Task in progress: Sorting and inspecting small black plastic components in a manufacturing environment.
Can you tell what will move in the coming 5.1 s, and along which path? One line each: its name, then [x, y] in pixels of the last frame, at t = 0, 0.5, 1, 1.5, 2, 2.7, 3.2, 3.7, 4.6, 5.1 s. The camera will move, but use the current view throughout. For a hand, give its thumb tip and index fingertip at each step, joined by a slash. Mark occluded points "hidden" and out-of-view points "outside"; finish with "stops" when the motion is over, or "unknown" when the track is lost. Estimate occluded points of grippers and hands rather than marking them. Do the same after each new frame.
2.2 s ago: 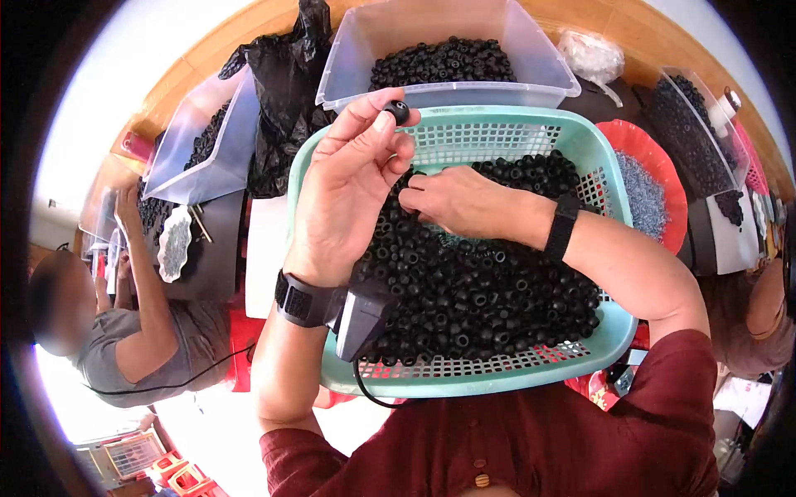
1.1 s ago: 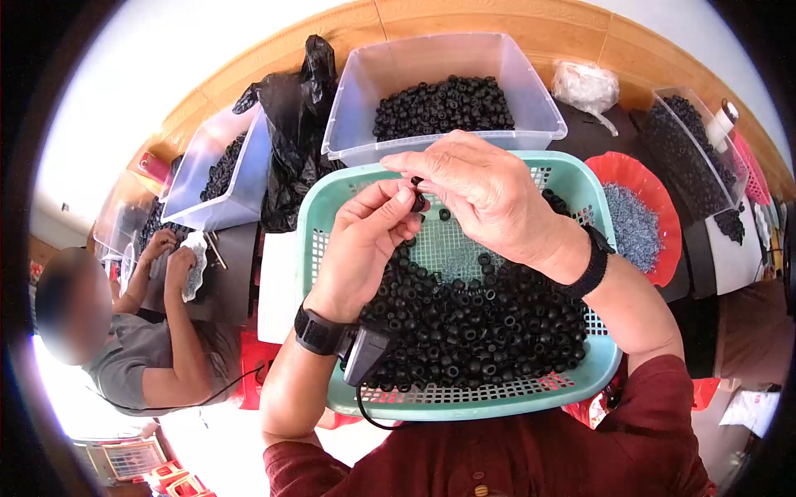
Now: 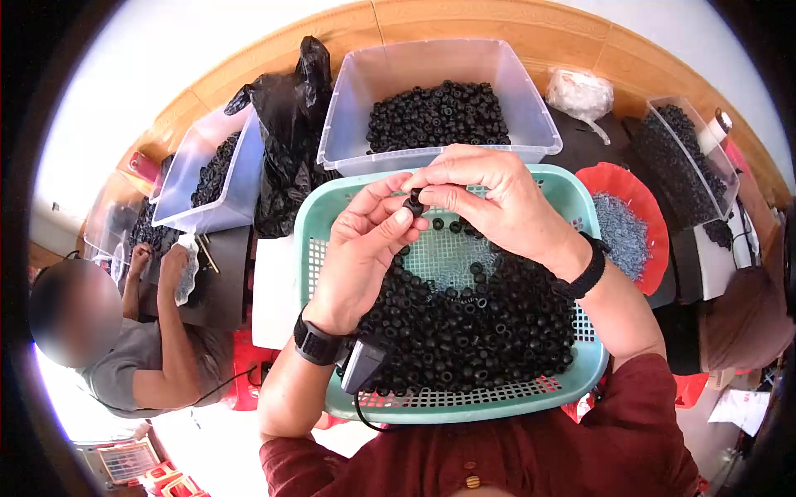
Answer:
left hand: [402, 213]/[407, 179] [400, 210]/[403, 178] [397, 208]/[399, 181] [394, 202]/[402, 181] [401, 199]/[415, 190] [392, 199]/[411, 188] [385, 201]/[415, 190] [382, 199]/[416, 181] [386, 205]/[410, 194] [390, 199]/[400, 187]
right hand: [426, 196]/[415, 184] [427, 198]/[415, 183] [426, 208]/[405, 189] [413, 216]/[405, 182] [418, 212]/[412, 174] [414, 215]/[401, 178] [413, 215]/[404, 176] [412, 218]/[397, 185] [413, 224]/[406, 179] [422, 201]/[413, 181]

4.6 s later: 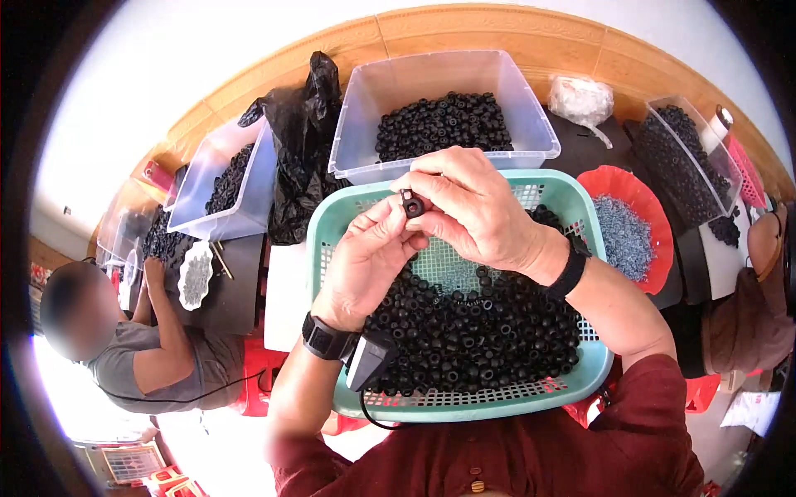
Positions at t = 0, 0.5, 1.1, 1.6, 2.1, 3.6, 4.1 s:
right hand: [416, 226]/[408, 184] [425, 205]/[416, 185] [431, 189]/[428, 177] [431, 201]/[426, 186] [431, 207]/[421, 192] [421, 212]/[410, 184] [416, 220]/[406, 187]

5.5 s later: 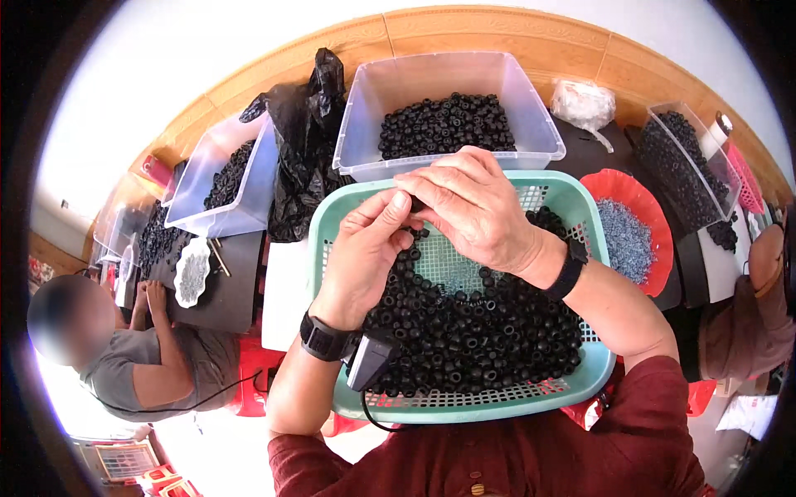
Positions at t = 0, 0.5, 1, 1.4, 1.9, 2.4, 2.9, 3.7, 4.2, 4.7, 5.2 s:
left hand: [395, 194]/[417, 192] [390, 197]/[410, 193] [394, 199]/[418, 191] [391, 201]/[414, 193] [399, 204]/[410, 175] [405, 203]/[427, 187] [412, 205]/[433, 193] [411, 206]/[438, 205] [405, 202]/[431, 195] [395, 196]/[428, 200] [393, 196]/[430, 203]
right hand: [421, 218]/[408, 181] [420, 222]/[407, 182] [429, 219]/[414, 193] [425, 219]/[410, 193] [423, 219]/[418, 195] [429, 216]/[426, 191] [431, 216]/[425, 195] stops

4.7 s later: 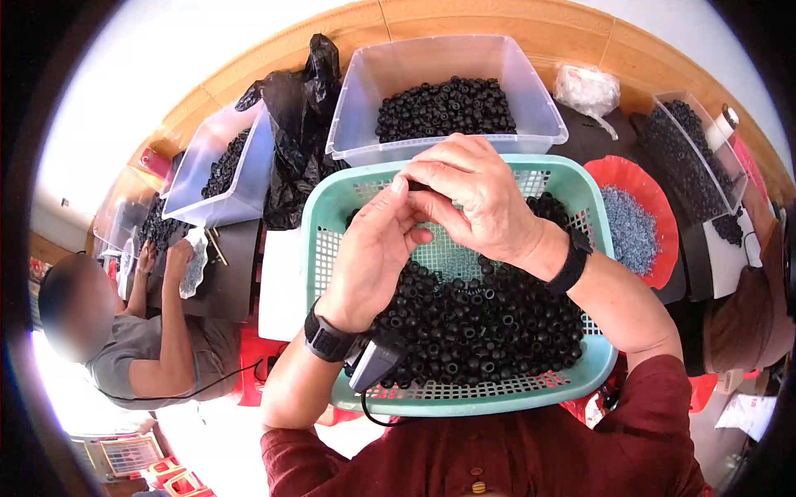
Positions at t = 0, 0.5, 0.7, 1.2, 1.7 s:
right hand: [417, 203]/[410, 176] [417, 187]/[415, 180] [418, 188]/[416, 179] [424, 184]/[427, 181] [424, 170]/[412, 166]

